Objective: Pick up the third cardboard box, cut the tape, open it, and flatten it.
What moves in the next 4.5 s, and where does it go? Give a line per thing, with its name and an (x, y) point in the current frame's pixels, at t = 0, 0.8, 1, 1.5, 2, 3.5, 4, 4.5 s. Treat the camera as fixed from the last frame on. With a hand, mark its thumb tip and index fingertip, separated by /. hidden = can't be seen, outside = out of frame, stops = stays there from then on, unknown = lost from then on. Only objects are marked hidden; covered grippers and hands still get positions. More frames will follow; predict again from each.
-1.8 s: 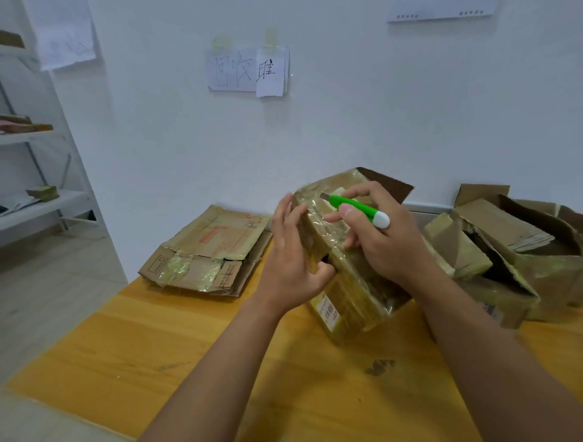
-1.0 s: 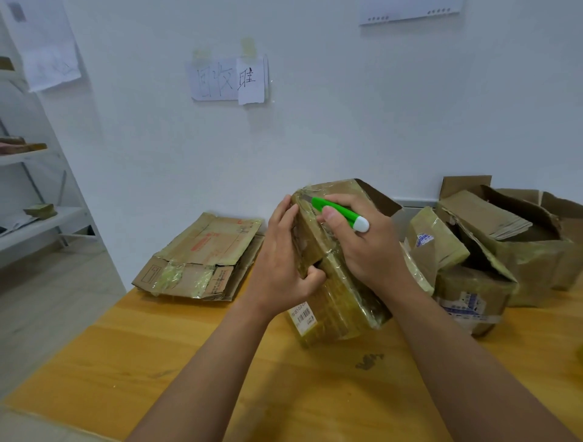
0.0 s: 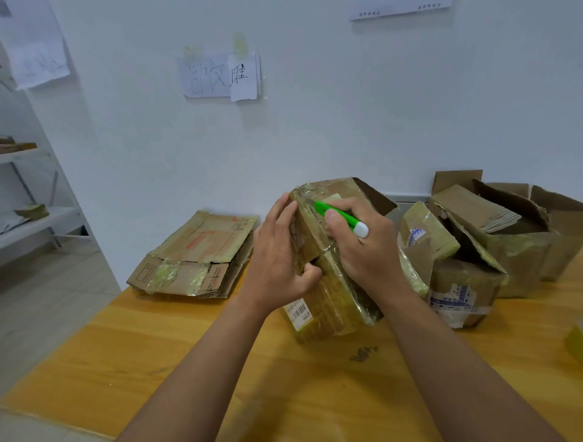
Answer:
taped brown cardboard box with black characters: (335, 258) (320, 256) (317, 256) (311, 256) (305, 259) (306, 261) (314, 258) (316, 256)
green and white utility knife: (340, 218) (349, 238) (349, 247) (347, 247) (332, 234) (326, 236) (324, 221) (327, 226)
left hand: (314, 261)/(293, 201) (308, 256)/(303, 211) (303, 255)/(299, 211) (302, 252)/(298, 209) (324, 267)/(297, 218) (288, 242)/(285, 214) (308, 237)/(296, 218) (308, 242)/(293, 224)
right hand: (332, 211)/(324, 208) (343, 231)/(333, 235) (343, 239)/(336, 244) (338, 241)/(329, 242) (323, 228)/(317, 237) (318, 242)/(309, 217) (321, 234)/(314, 213) (314, 231)/(316, 216)

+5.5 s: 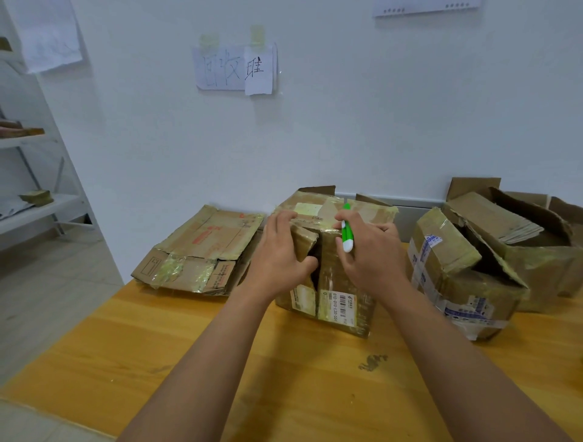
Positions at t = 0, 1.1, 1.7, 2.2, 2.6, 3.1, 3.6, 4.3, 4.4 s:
green and white utility knife: (347, 228) (370, 231) (375, 223) (367, 205) (347, 210) (340, 218) (352, 216) (355, 215) (364, 214)
left hand: (313, 257)/(296, 213) (311, 250)/(326, 223) (363, 264)/(326, 226) (357, 266)/(323, 216) (350, 275)/(313, 225) (351, 273)/(311, 224) (357, 271)/(316, 220) (358, 269)/(317, 218) (358, 270)/(318, 215)
right hand: (338, 242)/(335, 216) (354, 242)/(355, 221) (360, 218)/(352, 209) (360, 208)/(348, 197) (336, 205)/(329, 210) (330, 212)/(326, 225) (341, 210)/(336, 222) (344, 209)/(340, 221) (351, 206)/(346, 220)

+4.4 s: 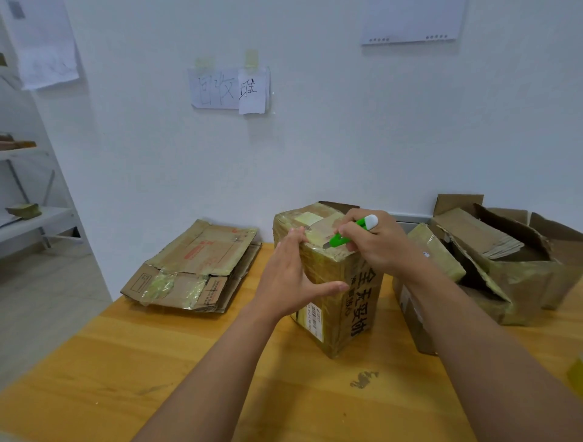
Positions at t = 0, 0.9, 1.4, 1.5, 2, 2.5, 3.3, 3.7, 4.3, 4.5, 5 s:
taped brown cardboard box with black characters: (330, 275) (330, 275) (329, 275) (330, 276) (329, 274) (330, 274) (331, 275) (312, 269) (302, 253) (315, 250) (312, 230)
green and white utility knife: (353, 231) (357, 234) (375, 233) (367, 234) (356, 231) (357, 256) (350, 251) (388, 264) (346, 251) (378, 247) (374, 255)
left hand: (348, 286)/(309, 232) (350, 283)/(304, 230) (350, 284)/(303, 229) (352, 283)/(305, 230) (349, 283)/(305, 231) (350, 278)/(325, 242) (327, 259)/(332, 242) (321, 232)/(316, 230) (304, 261)/(288, 229) (298, 269)/(251, 248) (280, 218)/(257, 201)
right hand: (340, 224)/(335, 237) (343, 229)/(341, 243) (362, 223)/(355, 238) (356, 223)/(349, 235) (344, 226)/(340, 243) (343, 252)/(338, 232) (338, 253)/(330, 229) (363, 261)/(371, 244) (324, 256)/(338, 235) (355, 242)/(370, 238) (361, 241)/(370, 248)

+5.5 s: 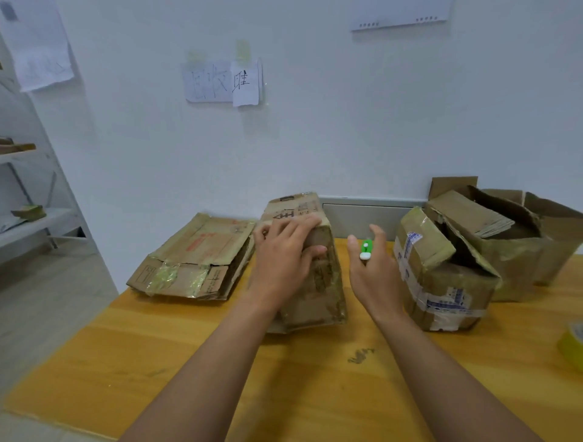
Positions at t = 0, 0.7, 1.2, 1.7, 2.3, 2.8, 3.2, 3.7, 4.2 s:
green and white utility knife: (366, 249) (353, 285) (357, 285) (358, 287) (360, 289) (358, 291) (357, 297) (358, 301) (359, 294)
left hand: (323, 245)/(318, 219) (334, 247)/(330, 233) (337, 249)/(331, 234) (337, 249)/(327, 235) (340, 253)/(327, 237) (344, 263)/(328, 234) (341, 263)/(327, 234) (342, 276)/(326, 232) (343, 273)/(327, 229)
right hand: (352, 238)/(369, 225) (346, 285)/(348, 263) (349, 283)/(353, 262) (350, 286)/(353, 268) (353, 289)/(353, 271) (352, 294)/(351, 277) (351, 298)/(350, 283) (349, 302)/(352, 284) (355, 294)/(356, 275)

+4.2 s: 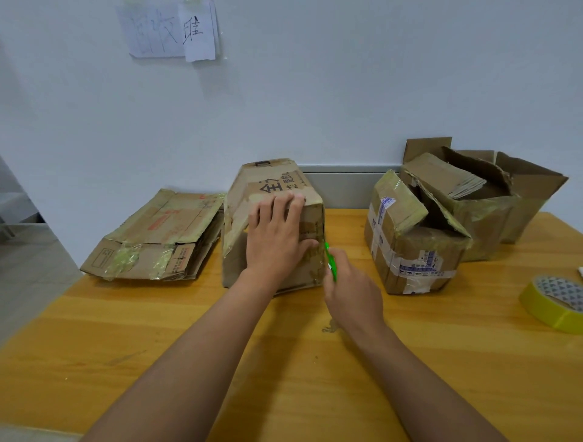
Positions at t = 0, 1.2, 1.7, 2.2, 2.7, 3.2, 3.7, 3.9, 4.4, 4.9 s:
green and white utility knife: (332, 263) (329, 267) (330, 269) (329, 267) (331, 271) (332, 272) (335, 274) (332, 272) stops
right hand: (328, 264)/(329, 244) (324, 268)/(326, 254) (323, 268)/(324, 256) (324, 269)/(324, 256) (324, 274)/(325, 259) (325, 275)/(326, 261) (327, 275)/(328, 262) (325, 275)/(327, 262) (328, 280)/(330, 264) (326, 283)/(327, 267)

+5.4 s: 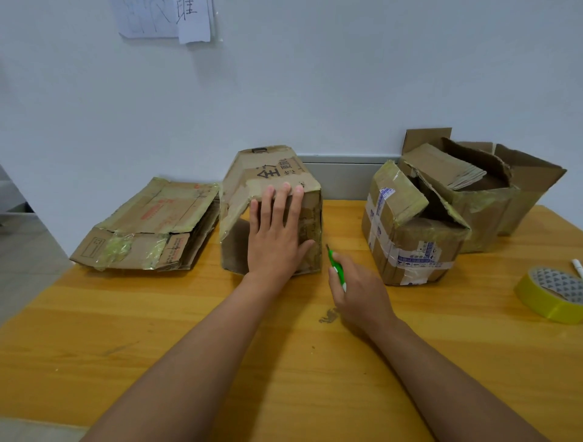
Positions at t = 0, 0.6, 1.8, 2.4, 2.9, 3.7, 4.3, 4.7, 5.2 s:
green and white utility knife: (337, 269) (329, 268) (329, 276) (330, 275) (328, 276) (326, 279) (330, 283) (328, 281) (341, 266)
left hand: (310, 241)/(292, 186) (310, 242)/(293, 185) (304, 262)/(301, 217) (305, 268)/(301, 228) stops
right hand: (329, 273)/(330, 260) (325, 273)/(327, 258) (322, 275)/(324, 264) (324, 277)/(326, 268) (322, 278)/(324, 268) (322, 279)/(322, 270) (322, 278)/(324, 274) (321, 278)/(322, 271) (334, 265)/(335, 255)

